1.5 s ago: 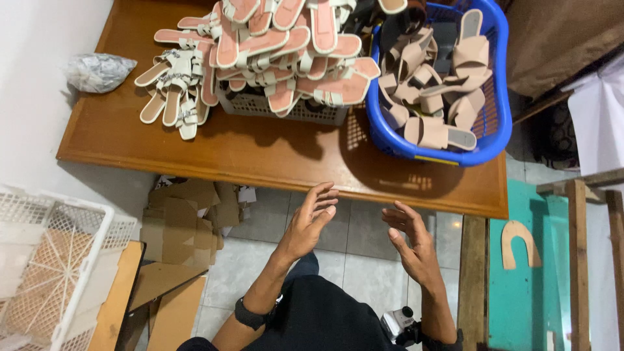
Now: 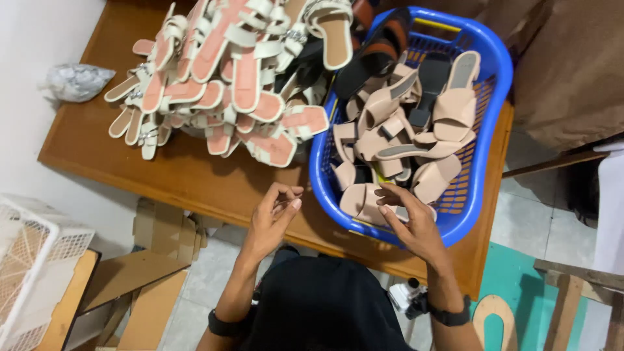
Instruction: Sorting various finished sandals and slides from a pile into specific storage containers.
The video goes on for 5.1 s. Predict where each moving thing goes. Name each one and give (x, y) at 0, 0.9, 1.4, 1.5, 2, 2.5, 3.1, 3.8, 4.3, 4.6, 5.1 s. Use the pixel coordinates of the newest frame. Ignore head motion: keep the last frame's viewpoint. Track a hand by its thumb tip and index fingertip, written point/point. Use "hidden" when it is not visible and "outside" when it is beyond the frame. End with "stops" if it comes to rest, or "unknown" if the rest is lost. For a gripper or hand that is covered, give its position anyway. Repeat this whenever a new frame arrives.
black sandal with brown straps: (376, 54) (373, 58) (380, 68) (391, 86) (377, 173) (252, 247) outside outside outside outside outside
left hand: (296, 201)/(293, 198) (354, 142)/(334, 127) (350, 145)/(333, 135) (348, 144)/(333, 135) (359, 200)/(357, 169) (215, 305)/(215, 265) outside outside outside outside outside
right hand: (383, 209)/(383, 189) (384, 76)/(396, 29) (401, 52)/(395, 33) (409, 61)/(401, 44) (386, 133)/(377, 117) (242, 204)/(224, 172) (127, 340)/(127, 324) outside outside outside outside

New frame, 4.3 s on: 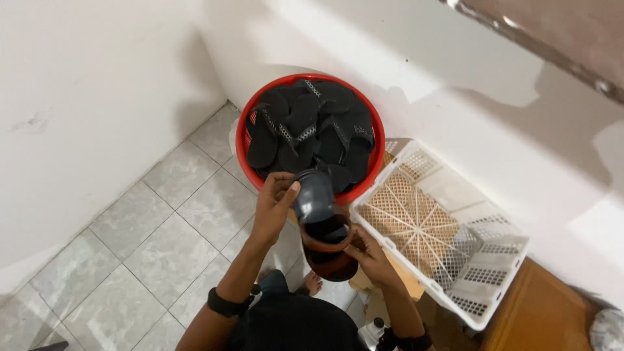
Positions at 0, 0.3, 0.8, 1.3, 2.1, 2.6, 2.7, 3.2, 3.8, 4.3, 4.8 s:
black sandal with brown straps: (323, 224) (341, 176) (336, 146) (334, 150) (321, 146) (313, 144) stops
left hand: (296, 185)/(294, 178) (310, 172)/(315, 153) (318, 166)/(327, 145) (329, 192)/(337, 142) (328, 191)/(338, 145) (348, 293)/(373, 266) (350, 344)/(380, 314) outside outside outside outside
right hand: (345, 247)/(342, 235) (356, 190)/(358, 182) (348, 151)/(351, 147) (323, 166)/(344, 149) (342, 188)/(371, 181) (350, 347)/outside outside outside outside outside outside

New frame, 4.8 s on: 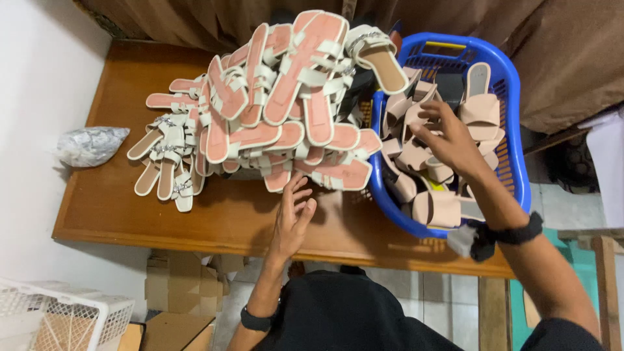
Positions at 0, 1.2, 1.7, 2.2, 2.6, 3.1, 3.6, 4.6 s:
black sandal with brown straps: (392, 44) (392, 44) (394, 47) (399, 75) (439, 123) (422, 181) (311, 324) outside
white slide with silver chain and tan insole: (377, 59) (413, 141) (400, 140) (400, 140) (400, 140) (400, 140) hidden hidden
left hand: (313, 203)/(300, 176) (400, 164)/(379, 139) (407, 174)/(388, 154) (404, 175)/(383, 154) (413, 161)/(379, 141) (351, 201)/(348, 196) outside outside
right hand: (415, 129)/(424, 106) (438, 139)/(418, 129) (387, 69)/(375, 40) (412, 60)/(406, 54) (464, 108)/(458, 97) (421, 156)/(422, 159) (300, 272)/(285, 272) outside

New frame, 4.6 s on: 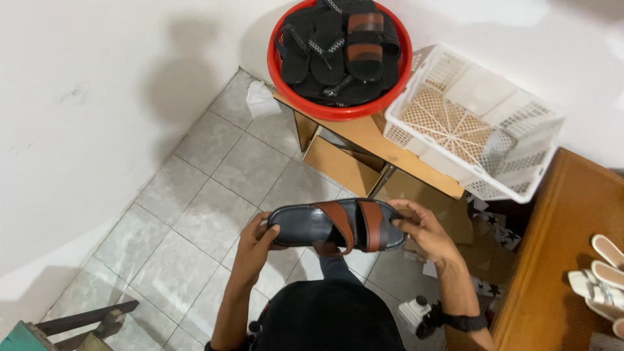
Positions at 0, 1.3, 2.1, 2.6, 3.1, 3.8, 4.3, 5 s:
black sandal with brown straps: (337, 225) (353, 60) (417, 40) (409, 33) (400, 37) (414, 31) stops
left hand: (276, 225)/(280, 216) (337, 33)/(340, 33) (393, 87)/(381, 50) (384, 100)/(381, 58) (377, 99)/(392, 56) (379, 96)/(386, 49) (397, 61)/(393, 36) (374, 67)/(391, 74)
right hand: (393, 224)/(387, 205) (358, 122)/(374, 92) (411, 61)/(429, 52) (398, 54)/(416, 46) (388, 82)/(414, 53) (397, 72)/(421, 44) (434, 79)/(458, 58) (390, 126)/(432, 134)

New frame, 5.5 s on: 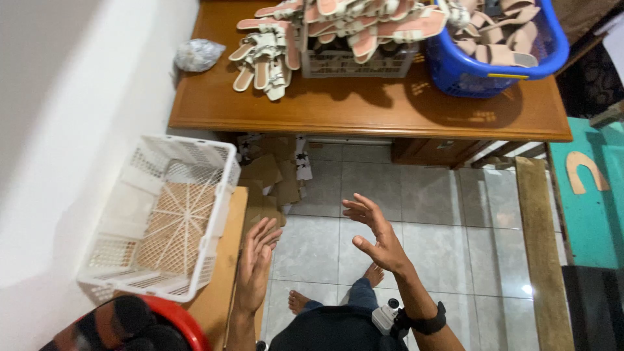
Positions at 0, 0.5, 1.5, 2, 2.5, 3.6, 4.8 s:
black sandal with brown straps: hidden hidden outside outside outside outside (464, 13)
left hand: (266, 245)/(264, 219) (419, 185)/(414, 166) (441, 64)/(433, 56) (441, 33)/(430, 26) (459, 10)/(441, 7) (459, 11)/(443, 5) (440, 24)/(432, 29)
right hand: (353, 240)/(356, 198) (481, 201)/(481, 168) (503, 67)/(507, 46) (508, 0)/outside outside outside outside

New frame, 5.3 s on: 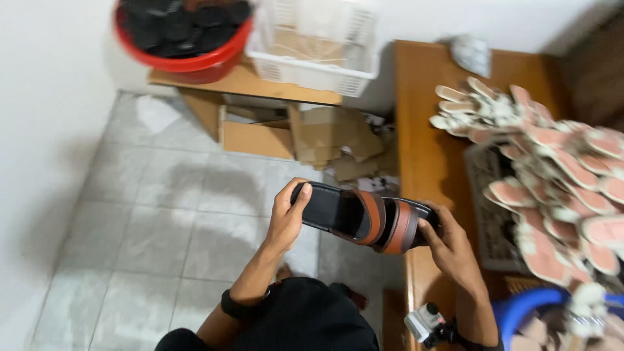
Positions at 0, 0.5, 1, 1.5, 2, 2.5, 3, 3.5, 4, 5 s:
black sandal with brown straps: (366, 218) (224, 206) (215, 131) (213, 81) (184, 41) outside outside outside outside hidden
left hand: (309, 186)/(314, 193) (160, 207)/(173, 205) (152, 140)/(155, 133) (158, 86)/(158, 81) (143, 34)/(134, 22) outside outside outside outside (206, 122)/(244, 120)
right hand: (419, 221)/(420, 204) (273, 182)/(269, 172) (258, 113)/(255, 108) (249, 73)/(246, 65) (220, 46)/(221, 39) (200, 19)/(203, 13) outside outside outside (222, 190)/(262, 191)

